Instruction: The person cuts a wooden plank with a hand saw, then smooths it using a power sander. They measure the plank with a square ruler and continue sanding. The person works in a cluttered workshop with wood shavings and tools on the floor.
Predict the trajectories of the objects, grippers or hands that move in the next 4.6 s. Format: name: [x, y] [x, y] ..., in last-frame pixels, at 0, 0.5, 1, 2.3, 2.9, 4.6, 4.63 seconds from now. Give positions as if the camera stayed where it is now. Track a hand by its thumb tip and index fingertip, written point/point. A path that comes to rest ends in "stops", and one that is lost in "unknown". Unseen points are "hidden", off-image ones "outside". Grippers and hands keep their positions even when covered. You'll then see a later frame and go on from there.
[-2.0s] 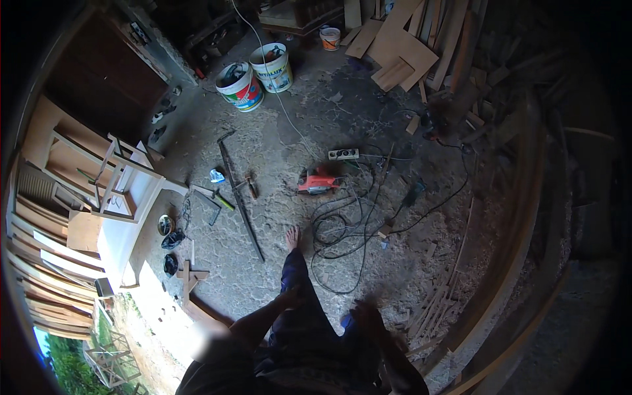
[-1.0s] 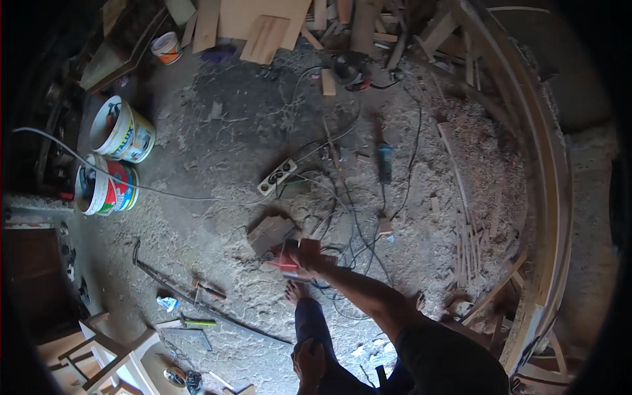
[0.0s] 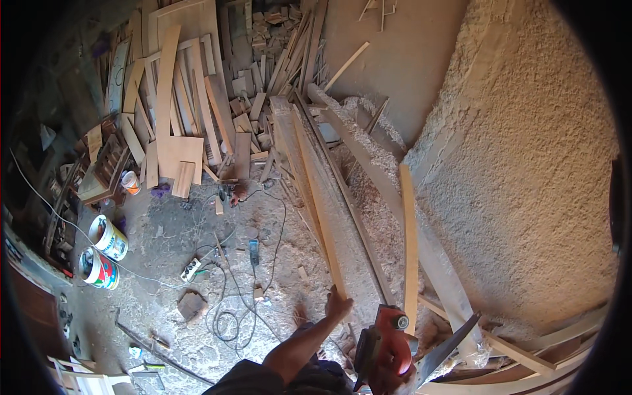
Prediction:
red electric planer: [385, 348] [397, 331] [397, 334] [394, 313] [348, 256] [314, 186] [315, 180]
long straight wooden plank: [321, 212] [308, 197] [303, 172] [324, 225] [320, 206] stops
left hand: [351, 298]/[336, 286] [305, 234]/[326, 233] [300, 175]/[315, 183] [355, 288]/[328, 274] [352, 362]/[354, 359] [291, 291]/[289, 291] [291, 288]/[289, 288]
right hand: [379, 356]/[387, 346] [389, 345]/[393, 335] [390, 351]/[393, 333] [390, 345]/[396, 334] [350, 263]/[348, 276] [312, 179]/[312, 189] [313, 172]/[313, 183]

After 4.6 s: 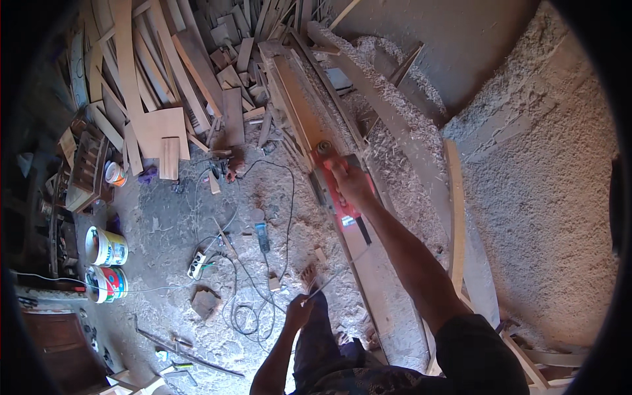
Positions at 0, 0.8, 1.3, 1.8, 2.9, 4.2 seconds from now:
red electric planer: [337, 181] [367, 257] [336, 170] [393, 340] [350, 215] [326, 161]
long straight wooden plank: [336, 183] [336, 183] [336, 183] [336, 183] [336, 183] [326, 175]
left hand: [311, 301]/[308, 298] [319, 324]/[318, 321] [290, 295]/[287, 292] [331, 349]/[333, 344] [286, 301]/[285, 297] [361, 235]/[332, 219]
right hand: [330, 164]/[330, 176] [365, 263]/[363, 256] [328, 148]/[326, 158] [395, 350]/[398, 332] [345, 202]/[343, 202] [322, 147]/[324, 156]

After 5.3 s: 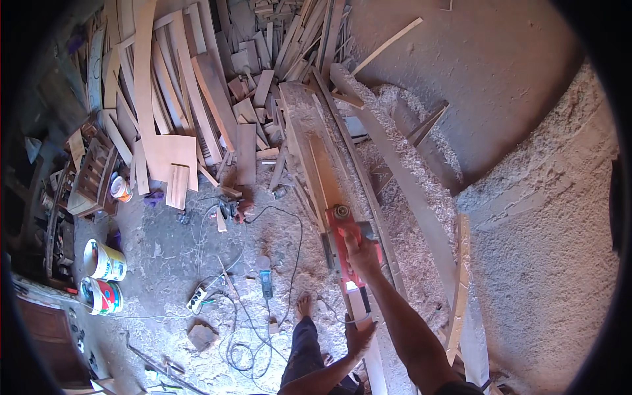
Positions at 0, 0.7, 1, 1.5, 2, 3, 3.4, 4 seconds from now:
red electric planer: [348, 243] [318, 140] [315, 160] [323, 165] [368, 323] [319, 154] [333, 146] outside
long straight wooden plank: [350, 272] [341, 236] [339, 242] [347, 250] [354, 285] [341, 260] [341, 250] [354, 297]
left hand: [374, 323]/[358, 315] [378, 334]/[356, 321] [379, 323]/[356, 311] [376, 329]/[355, 319] [377, 374]/[375, 360] [377, 382]/[374, 368] [365, 367]/[358, 353] [383, 371]/[357, 353]
right hand: [343, 234]/[346, 240] [312, 114]/[313, 130] [308, 134]/[308, 146] [315, 139]/[315, 155] [368, 325]/[368, 323] [311, 129]/[310, 142] [328, 158]/[329, 156] [445, 393]/[435, 390]

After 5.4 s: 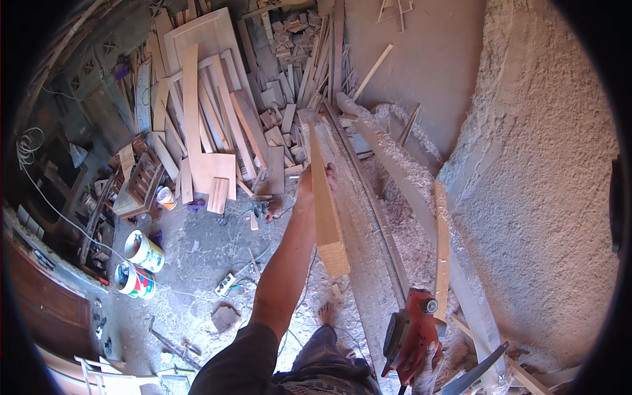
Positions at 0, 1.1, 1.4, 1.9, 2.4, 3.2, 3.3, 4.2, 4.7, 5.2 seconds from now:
red electric planer: [412, 336] [407, 350] [406, 351] [411, 355] [382, 349] [373, 322] [368, 312] [343, 204] [337, 186] [344, 216]
long straight wooden plank: [324, 197] [336, 171] [331, 172] [348, 233] [355, 264] [348, 240] [348, 240] [342, 211] [345, 220] [349, 241]
left hand: [313, 160]/[327, 162] [314, 142]/[327, 136] [310, 143]/[323, 139] [361, 212]/[354, 205] [364, 260]/[341, 244] [351, 307]/[352, 306] [359, 334]/[360, 332] [365, 270]/[343, 257] [361, 243]/[339, 229] [366, 274]/[352, 268]
right hand: [429, 343]/[420, 345] [415, 343]/[407, 346] [418, 347]/[408, 350] [421, 370]/[413, 372] [382, 365]/[383, 365] [371, 329]/[374, 335] [367, 318]/[371, 326] [338, 195]/[343, 204] [332, 174]/[334, 187] [338, 208]/[342, 212]

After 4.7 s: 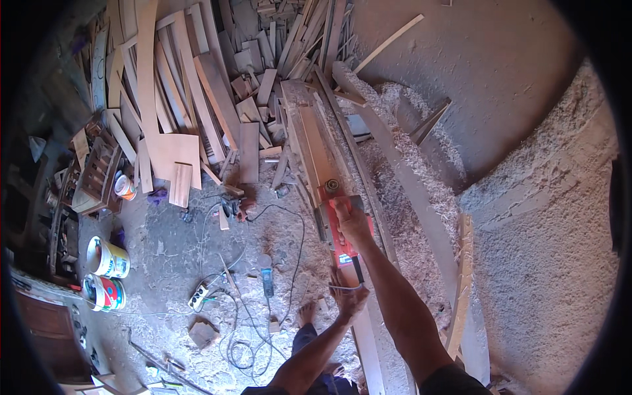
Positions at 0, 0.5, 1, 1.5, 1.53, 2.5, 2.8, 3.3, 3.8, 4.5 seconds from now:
red electric planer: [342, 219] [352, 268] [337, 203] [322, 158] [322, 156] [282, 286] [276, 341] [225, 360] [201, 338] [200, 336]
long straight wooden plank: [346, 257] [351, 285] [348, 275] [341, 251] [341, 251] [340, 211] stops
left hand: [365, 286]/[338, 271] [371, 327]/[353, 315] [370, 331]/[354, 319] [366, 329]/[351, 318] [365, 329]/[350, 318] [370, 356]/[357, 339] [326, 363]/[314, 349] [252, 385]/[242, 379] outside/[221, 394] [211, 394]/[211, 393]
right hand: [335, 202]/[335, 217] [346, 261]/[347, 258] [330, 185]/[329, 191] [313, 134]/[313, 144] [312, 131]/[312, 142] [290, 278]/[292, 279] [270, 341]/[275, 338] [221, 367]/[222, 357] [210, 346]/[195, 339] [198, 338]/[198, 330]

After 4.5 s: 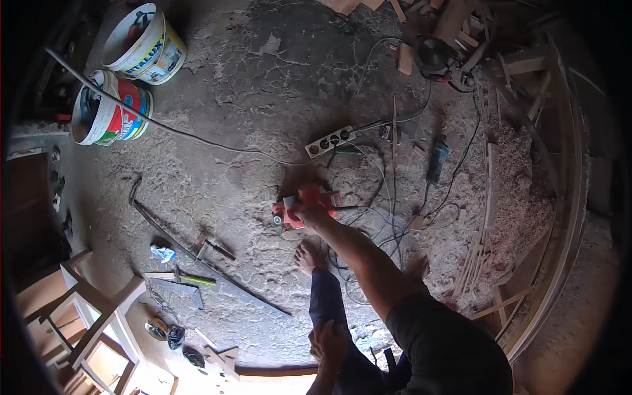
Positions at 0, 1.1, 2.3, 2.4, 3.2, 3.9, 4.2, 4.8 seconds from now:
long straight wooden plank: [565, 217] [565, 217] [568, 278] [568, 277] [581, 245] stops
wooden marking gauge: hidden outside outside outside [531, 237] [527, 229] stops
left hand: [341, 328]/[332, 322] [365, 313]/[358, 302] [517, 318]/[515, 308] [517, 318]/[516, 307] [539, 282]/[547, 262] stops
right hand: [297, 211]/[299, 196] [428, 303]/[427, 293] outside outside/[488, 394] [557, 265]/[564, 253] [555, 265]/[563, 244] [559, 266]/[565, 245] [558, 260]/[562, 245]

